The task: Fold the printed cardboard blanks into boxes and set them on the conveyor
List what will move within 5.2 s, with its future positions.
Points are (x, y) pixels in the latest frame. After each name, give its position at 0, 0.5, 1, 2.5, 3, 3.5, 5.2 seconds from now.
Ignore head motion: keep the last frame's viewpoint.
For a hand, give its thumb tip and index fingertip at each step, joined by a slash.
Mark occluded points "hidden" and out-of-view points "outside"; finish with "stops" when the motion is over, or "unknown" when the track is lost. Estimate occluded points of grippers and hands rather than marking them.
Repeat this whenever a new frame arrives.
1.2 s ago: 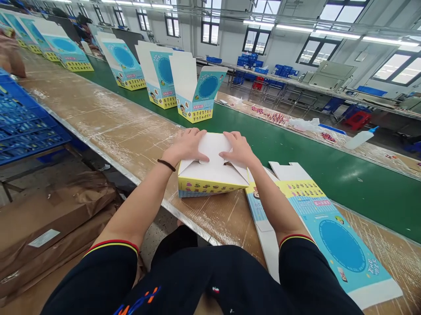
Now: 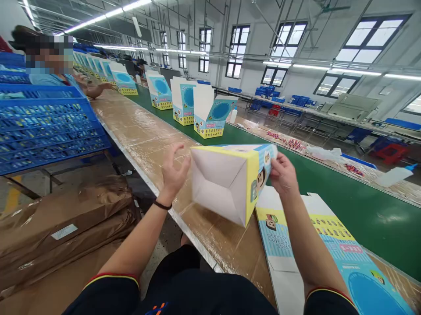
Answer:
blue and yellow printed cardboard box: (230, 181) (283, 150) (241, 139) stops
blue and yellow printed cardboard box: (322, 254) (322, 254) (317, 271) (271, 107) (203, 190) hidden (234, 194)
left hand: (190, 159)/(188, 147) (209, 205)/(211, 199) (207, 200)/(208, 195) (174, 103)/(174, 103) (162, 131)/(140, 116) unknown
right hand: (267, 159)/(267, 156) (278, 162)/(276, 155) (327, 217)/(340, 225) (326, 161)/(336, 157) (236, 215)/(246, 174) (265, 183)/(305, 154) unknown

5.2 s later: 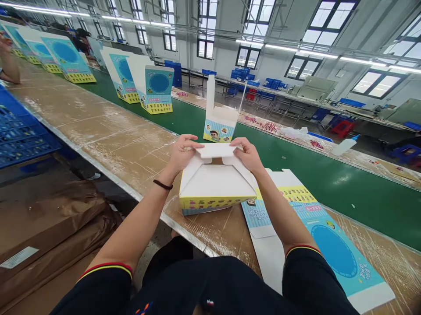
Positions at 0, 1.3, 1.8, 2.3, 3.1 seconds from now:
blue and yellow printed cardboard box: (216, 179) (218, 178) (201, 156) (254, 137) (264, 140)
blue and yellow printed cardboard box: (309, 236) (309, 236) (309, 236) (309, 236) (293, 231)
left hand: (198, 151)/(202, 147) (214, 165)/(213, 144) (192, 163)/(185, 147) (192, 195)/(189, 183) (246, 220)/(246, 211)

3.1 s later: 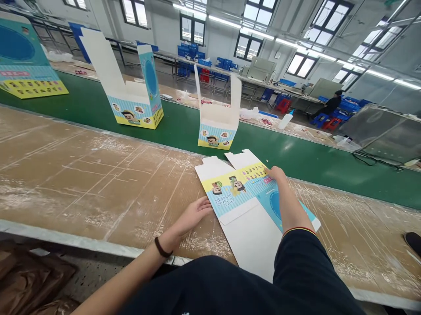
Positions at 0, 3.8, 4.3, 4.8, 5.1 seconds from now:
blue and yellow printed cardboard box: (253, 206) (170, 176) (155, 168) (154, 179) (158, 180)
left hand: (215, 209)/(215, 199) (167, 154)/(145, 133) (143, 153)/(128, 136) (128, 152)/(131, 141) (140, 157)/(142, 155)
right hand: (264, 168)/(268, 172) (164, 168)/(173, 176) (205, 123)/(203, 112) (176, 143)/(168, 138) (168, 149)/(165, 140)

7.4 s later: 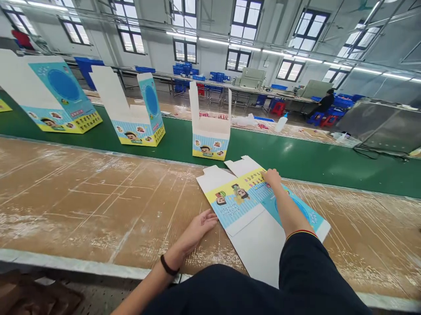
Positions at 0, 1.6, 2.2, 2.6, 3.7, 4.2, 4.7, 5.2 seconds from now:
blue and yellow printed cardboard box: (260, 213) (111, 133) (131, 179) (63, 184) (152, 215) (133, 196) (147, 189) (151, 192)
left hand: (219, 223)/(219, 212) (14, 99)/outside outside outside/(37, 135) (122, 188)/(118, 151) (122, 166)/(105, 154) (134, 170)/(122, 156) (119, 170)/(123, 171)

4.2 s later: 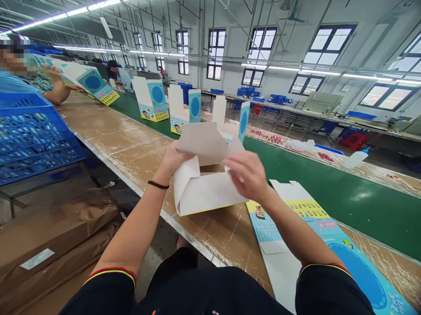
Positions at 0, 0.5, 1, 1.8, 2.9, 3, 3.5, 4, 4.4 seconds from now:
blue and yellow printed cardboard box: (210, 175) (211, 176) (212, 179) (212, 180) (204, 181) (222, 170) (267, 154) (267, 149) (267, 149)
blue and yellow printed cardboard box: (316, 245) (316, 245) (316, 245) (316, 245) (316, 245) (316, 245) (316, 245) (305, 251) (301, 253)
left hand: (196, 155)/(187, 145) (202, 160)/(195, 149) (192, 158)/(193, 159) (206, 172)/(199, 151) (181, 164)/(172, 149) (176, 172)/(167, 162) (198, 199)/(200, 192) (192, 196)/(191, 192) (223, 223)/(225, 215)
right hand: (229, 165)/(218, 159) (218, 153)/(223, 141) (223, 155)/(217, 157) (212, 170)/(212, 149) (234, 167)/(235, 170) (247, 155)/(249, 154) (266, 158)/(267, 151) unknown

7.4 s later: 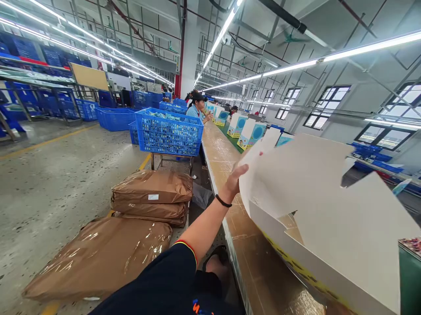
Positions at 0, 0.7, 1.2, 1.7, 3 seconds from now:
blue and yellow printed cardboard box: (319, 219) (316, 227) (301, 242) (302, 251) (287, 245)
left hand: (250, 165)/(261, 148) (302, 203)/(301, 178) (290, 207)/(282, 189) (307, 220)/(290, 197) (275, 204)/(281, 199)

